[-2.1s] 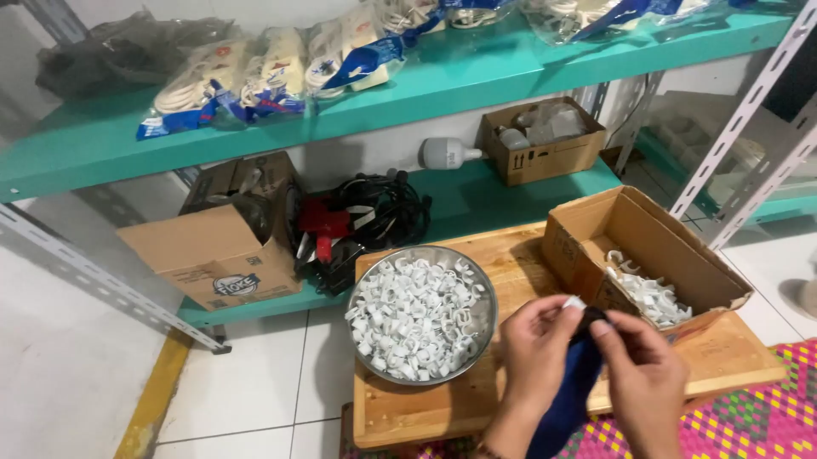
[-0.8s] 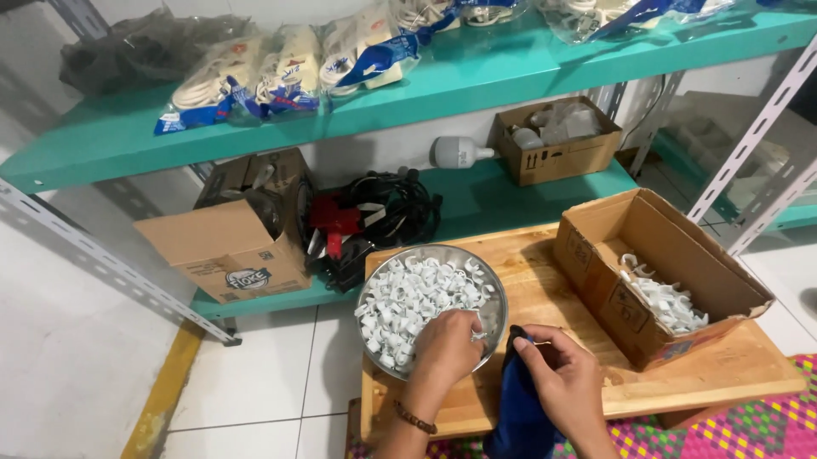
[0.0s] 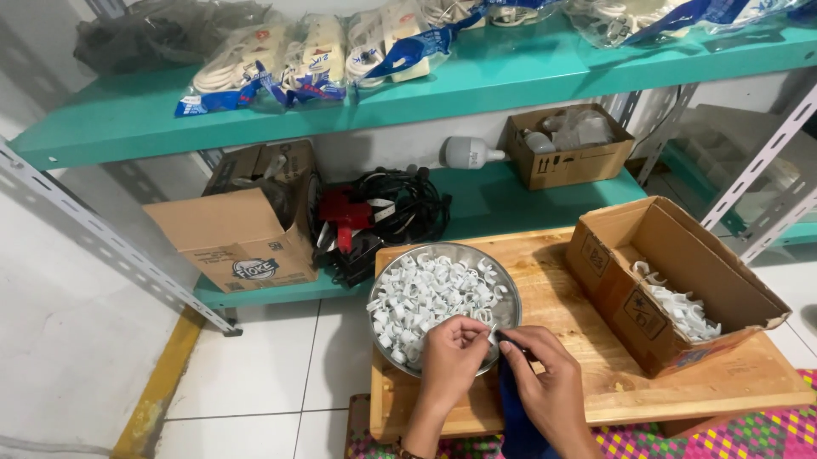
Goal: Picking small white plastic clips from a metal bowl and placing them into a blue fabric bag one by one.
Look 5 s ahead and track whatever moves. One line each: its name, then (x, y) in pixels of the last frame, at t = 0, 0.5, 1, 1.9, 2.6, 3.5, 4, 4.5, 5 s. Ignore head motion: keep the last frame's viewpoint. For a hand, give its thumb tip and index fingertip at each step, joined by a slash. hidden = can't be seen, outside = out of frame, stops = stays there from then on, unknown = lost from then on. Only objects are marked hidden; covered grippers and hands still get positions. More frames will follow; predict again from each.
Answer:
blue fabric with black edge: (516, 408) (512, 404) (507, 402) (505, 400) (504, 401) (505, 401) (505, 400) (507, 400) (499, 403)
left hand: (488, 334)/(492, 333) (488, 337)/(492, 333) (484, 332)/(490, 327) (489, 336)/(492, 322) (488, 337)/(489, 315) (480, 328)/(488, 317) (491, 330)/(492, 317) (492, 332)/(494, 323) (482, 326)/(488, 316)

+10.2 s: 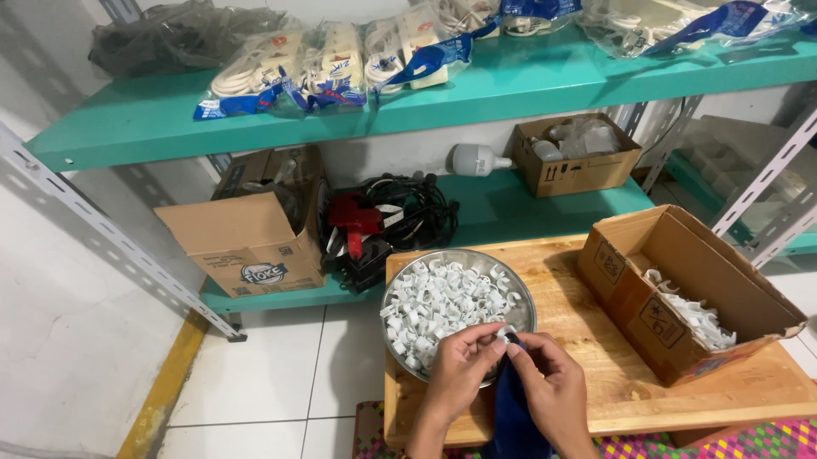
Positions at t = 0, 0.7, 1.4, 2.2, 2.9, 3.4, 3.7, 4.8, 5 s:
blue fabric with black edge: (512, 408) (507, 412) (518, 405) (646, 405) (671, 407) (557, 410) (556, 410) (537, 413) (535, 413)
small white plastic clip: (506, 334) (503, 332) (503, 335) (658, 310) hidden hidden hidden hidden hidden
left hand: (502, 342)/(507, 324) (500, 338)/(502, 325) (503, 342)/(503, 325) (657, 320)/(652, 298) (671, 322)/(674, 312) (502, 355)/(511, 344) (501, 351)/(507, 345) (513, 340)/(515, 327) (521, 344)/(515, 326)
right hand: (511, 348)/(507, 342) (512, 352)/(507, 340) (528, 344)/(525, 329) (693, 333)/(694, 321) (685, 331)/(687, 318) (549, 342)/(545, 335) (550, 345)/(546, 338) (524, 346)/(522, 339) (525, 346)/(524, 337)

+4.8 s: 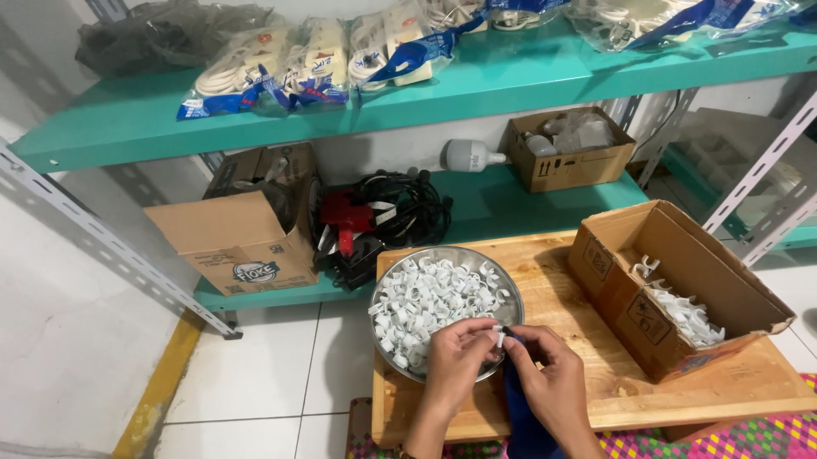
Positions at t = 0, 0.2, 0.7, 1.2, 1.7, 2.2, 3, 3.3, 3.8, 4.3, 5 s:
blue fabric with black edge: (521, 408) (519, 408) (513, 407) (509, 408) (507, 409) (510, 410) (510, 409) (515, 408) (513, 407) (509, 407) (503, 407)
left hand: (497, 337)/(500, 323) (504, 341)/(500, 322) (501, 340)/(493, 328) (497, 336)/(491, 324) (493, 333)/(487, 322) (496, 337)/(498, 325) (494, 331)/(501, 344) (496, 337)/(504, 324) (494, 336)/(498, 333) (488, 331)/(492, 327) (488, 328)/(492, 328)
right hand: (508, 342)/(507, 335) (509, 342)/(509, 333) (509, 344)/(502, 336) (504, 348)/(501, 341) (501, 352)/(499, 344) (502, 350)/(497, 338) (509, 347)/(506, 343) (510, 349)/(504, 350) (506, 351)/(504, 338) (500, 346)/(501, 336) (489, 355)/(497, 349)

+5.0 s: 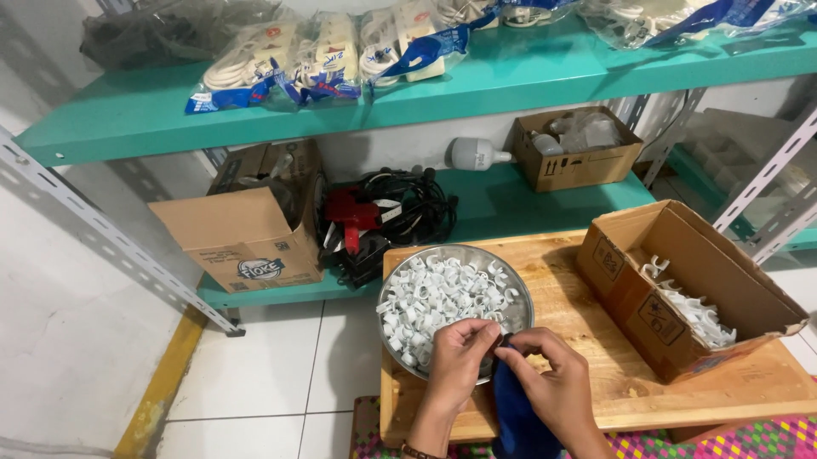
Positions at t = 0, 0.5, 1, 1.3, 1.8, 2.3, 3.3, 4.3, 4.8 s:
left hand: (498, 326)/(502, 326) (498, 324)/(503, 330) (505, 334)/(508, 328) (502, 333)/(507, 331) (506, 336)/(508, 331) (503, 333)/(510, 331) (505, 337)/(510, 328) stops
right hand: (500, 353)/(508, 347) (512, 342)/(514, 332) (513, 341)/(513, 334) (514, 346)/(513, 342) (515, 348)/(514, 340) (506, 355)/(510, 347) (516, 353)/(509, 345) (518, 342)/(513, 334) (513, 352)/(506, 337)

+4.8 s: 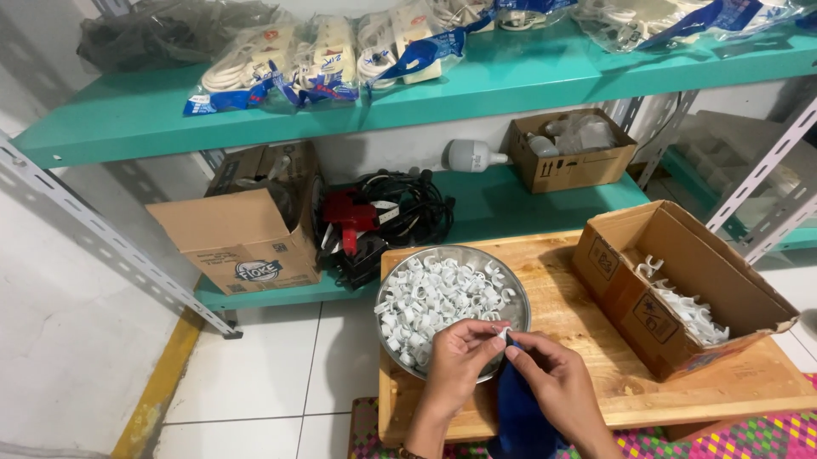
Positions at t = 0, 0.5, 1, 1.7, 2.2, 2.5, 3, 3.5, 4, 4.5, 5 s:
blue fabric with black edge: (518, 405) (515, 403) (511, 402) (508, 404) (520, 400) (515, 404) (516, 405) (535, 402) (654, 402) (679, 403) (601, 398)
small white plastic clip: (504, 334) (502, 340) (500, 327) (495, 324) (496, 328) (500, 334) (501, 330) (516, 326) (655, 293) (689, 304) hidden
left hand: (503, 339)/(503, 331) (504, 340)/(505, 329) (499, 331)/(499, 320) (498, 332)/(497, 308) (489, 324)/(498, 313) (493, 326)/(503, 322) (499, 333)/(506, 323) (513, 325)/(515, 310) (662, 300)/(653, 287) (697, 306)/(687, 294) (513, 321)/(516, 319)
right hand: (509, 351)/(503, 336) (514, 344)/(511, 337) (514, 343)/(511, 332) (506, 344)/(504, 331) (523, 336)/(525, 326) (504, 346)/(501, 335) (508, 352)/(502, 341) (560, 339)/(562, 328) (695, 324)/(701, 319) (711, 324)/(716, 319) (584, 318)/(585, 313)

